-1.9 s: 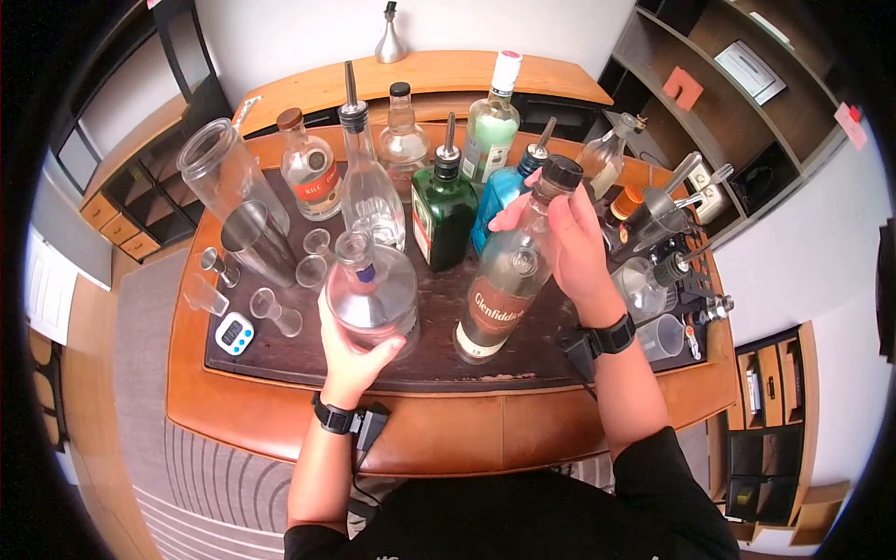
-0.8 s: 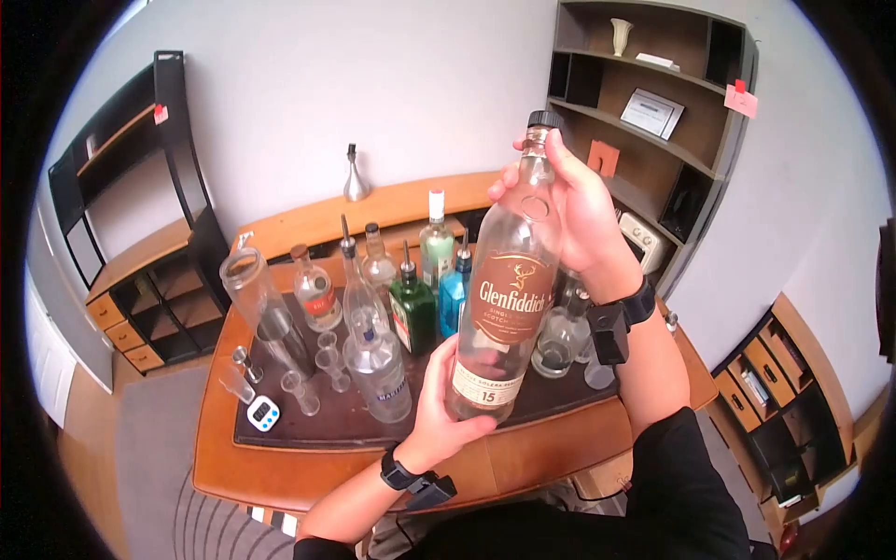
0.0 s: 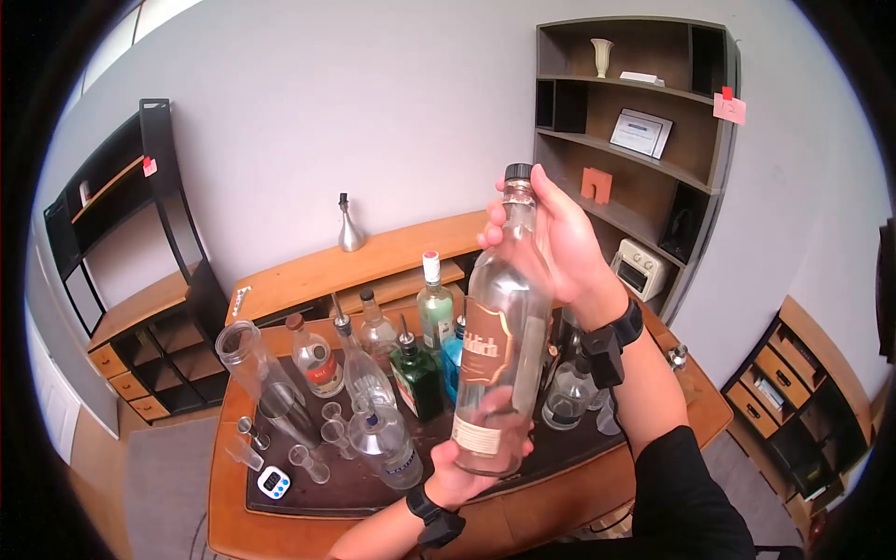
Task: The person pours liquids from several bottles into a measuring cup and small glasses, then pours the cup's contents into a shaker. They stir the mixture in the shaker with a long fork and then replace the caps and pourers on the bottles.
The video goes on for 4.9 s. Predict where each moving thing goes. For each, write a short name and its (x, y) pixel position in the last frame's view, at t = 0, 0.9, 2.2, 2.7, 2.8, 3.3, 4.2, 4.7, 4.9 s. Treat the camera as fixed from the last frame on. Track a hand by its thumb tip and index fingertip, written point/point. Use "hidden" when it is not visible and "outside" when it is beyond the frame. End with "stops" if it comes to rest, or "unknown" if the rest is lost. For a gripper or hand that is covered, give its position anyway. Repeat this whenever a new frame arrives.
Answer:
Glenfiddich whisky bottle: (501, 336) (508, 356) (495, 358) (493, 358) (494, 359) (501, 363) (536, 371) (539, 368) (529, 397)
black-topped bottle stopper: (519, 174) (515, 199) (504, 200) (500, 202) (499, 202) (504, 206) (544, 265) (538, 250) (523, 313)
left hand: (445, 447)/(504, 392) (464, 447)/(526, 413) (433, 439)/(520, 414) (432, 435)/(520, 413) (432, 434)/(521, 413) (453, 446)/(526, 419) (540, 447)/(504, 386) (539, 466)/(524, 398) (530, 451)/(517, 405)
right hand: (540, 165)/(501, 185) (536, 190)/(497, 211) (510, 222)/(499, 195) (508, 224)/(497, 197) (510, 224)/(497, 196) (515, 228)/(496, 201) (525, 296)/(535, 266) (535, 294)/(524, 268) (521, 352)/(525, 306)

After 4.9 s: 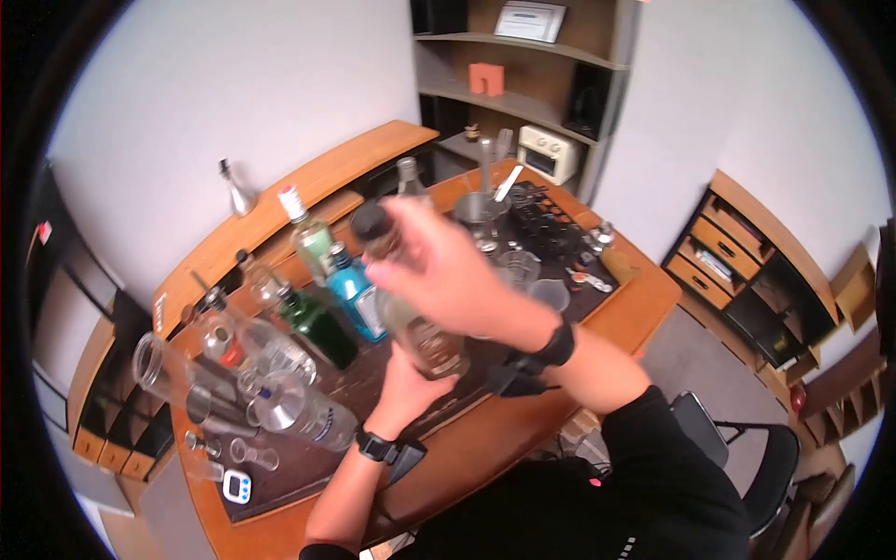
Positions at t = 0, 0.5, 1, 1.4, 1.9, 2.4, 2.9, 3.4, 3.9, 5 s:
Glenfiddich whisky bottle: (417, 319) (450, 336) (425, 335) (424, 334) (416, 339) (429, 328) stops
black-topped bottle stopper: (371, 221) (433, 271) (393, 279) (393, 280) (383, 291) (410, 270) stops
black screw cap: hidden (593, 274) (593, 274) (578, 282) (595, 278) (580, 314) (507, 378) (476, 379) (466, 385) (474, 346)
small red-topped cork stopper: hidden (594, 268) (594, 268) (578, 277) (594, 276) (573, 320) (497, 380) (605, 275) (580, 300) (572, 298)
left hand: (451, 376)/(421, 327) (465, 390)/(448, 350) (452, 373)/(424, 332) (453, 373)/(428, 335) (446, 383)/(424, 339) (428, 372)/(385, 351) (493, 398)/(487, 383) (458, 387)/(462, 365) (452, 387)/(462, 362) (443, 376)/(449, 363)
right hand: (375, 271)/(368, 213) (433, 311)/(431, 257) (532, 264)/(538, 239) (576, 289)/(583, 267) (606, 273)/(596, 278) (586, 319)/(567, 308) (502, 389)/(493, 369) (594, 284)/(599, 272) (574, 309)/(582, 295) (467, 364)/(464, 324)

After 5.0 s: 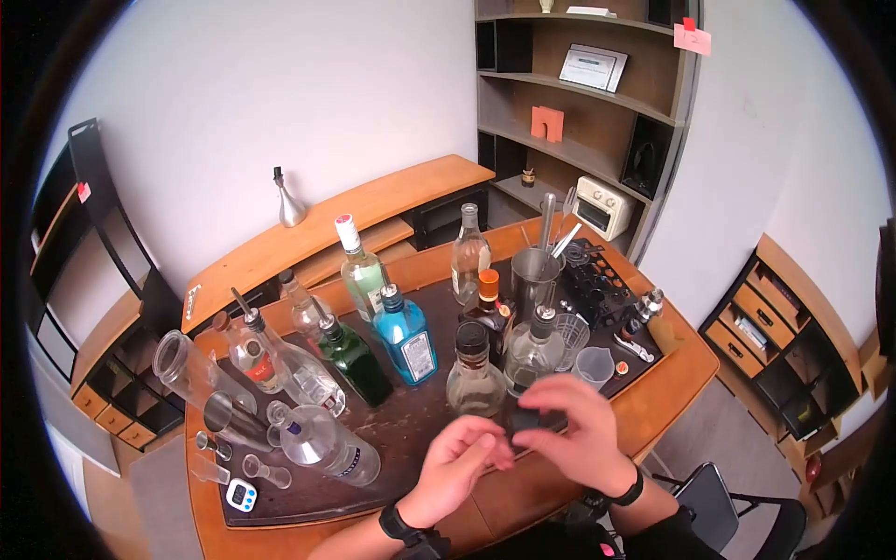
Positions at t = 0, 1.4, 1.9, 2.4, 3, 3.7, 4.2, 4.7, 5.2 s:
black-topped bottle stopper: (472, 339) (519, 277) (527, 423) hidden hidden hidden (522, 411) stops
black screw cap: (524, 419) hidden hidden (471, 325) (464, 337) (545, 397) (610, 343) (642, 311) hidden
left hand: (486, 442)/(494, 431) (489, 419)/(498, 389) stops
right hand: (515, 438)/(520, 400) (499, 306)/(492, 276) (521, 433)/(528, 412) (470, 341)/(454, 306) (471, 348)/(454, 314) (525, 411)/(536, 392) (610, 361)/(616, 359) (641, 329)/(645, 313) (624, 339)/(626, 323)

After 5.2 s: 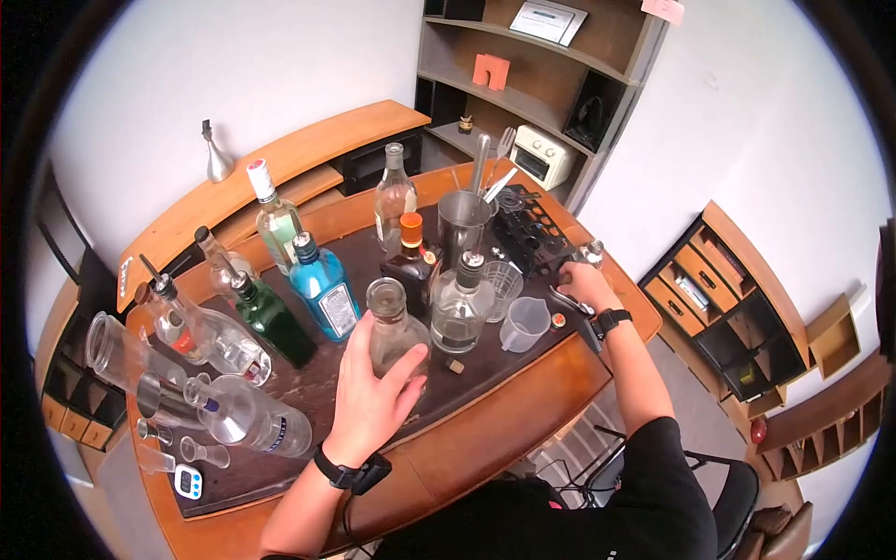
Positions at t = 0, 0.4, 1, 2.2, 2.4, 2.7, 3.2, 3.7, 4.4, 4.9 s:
brown wooden-topped stopper: (566, 276) (563, 286) (433, 331) (300, 291) (408, 296) (437, 299) (212, 405) (133, 412) (138, 415) (164, 394)
left hand: (413, 381)/(420, 347) (415, 381)/(423, 348) (417, 383)/(422, 347) (409, 382)/(419, 349) (408, 382)/(419, 348) (412, 382)/(421, 350) (409, 375)/(416, 341) (411, 398)/(385, 333) (410, 377)/(383, 322) (420, 372)/(424, 348)
right hand: (562, 290)/(563, 273) (570, 297)/(573, 280) (452, 344)/(443, 312) (417, 271)/(417, 210) (473, 287)/(473, 235) (481, 299)/(476, 252) (352, 373)/(355, 296) (189, 398)/(167, 368) (187, 410)/(161, 378) (200, 422)/(168, 373)

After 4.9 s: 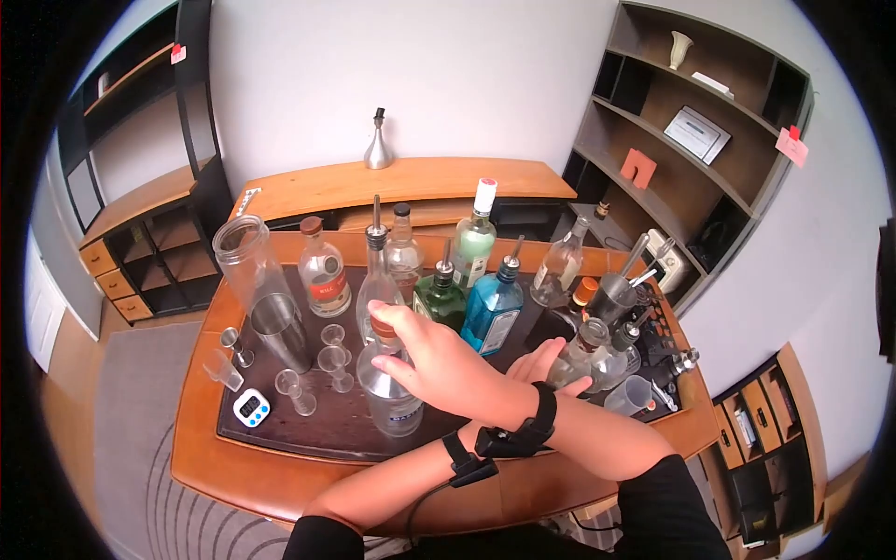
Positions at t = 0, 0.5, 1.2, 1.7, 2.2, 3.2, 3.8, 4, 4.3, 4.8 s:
brown wooden-topped stopper: (384, 323) (381, 322) (477, 323) (711, 359) (698, 344) (596, 205) (684, 374) (679, 369) (676, 371) (669, 373)
left hand: (573, 398)/(592, 379) (575, 397)/(593, 376) (576, 401)/(586, 360) (561, 407)/(588, 380) stops
right hand: (377, 365)/(375, 308) (376, 371)/(377, 300) (470, 345)/(496, 305) (703, 366)/(714, 364) (685, 346)/(694, 346) (586, 214)/(594, 204) (672, 382)/(674, 373) (665, 381)/(671, 372) (654, 383)/(662, 373) (646, 415)/(650, 395)

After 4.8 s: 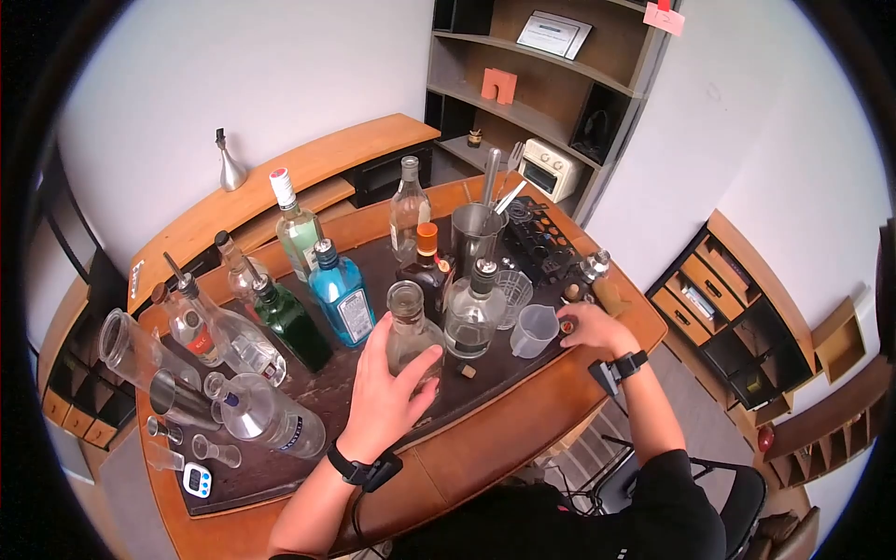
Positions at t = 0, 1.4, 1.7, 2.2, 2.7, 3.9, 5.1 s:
Glenfiddich whisky bottle: (414, 343) (412, 341) (411, 342) (411, 341) (373, 350) (380, 334) (379, 335)
black-topped bottle stopper: (466, 371) (413, 279) (403, 285) (463, 261) (478, 380) (371, 265) (363, 275)
left hand: (427, 383)/(437, 347) (427, 382)/(438, 349) (427, 382)/(437, 349) (425, 381)/(436, 350) (409, 365)/(385, 344) (403, 364)/(399, 339) (400, 364)/(398, 339)
right hand: (565, 340)/(563, 318) (409, 303)/(409, 268) (407, 316)/(400, 288) (444, 283)/(454, 257) (478, 390)/(480, 377) (370, 291)/(367, 259) (361, 292)/(355, 264)

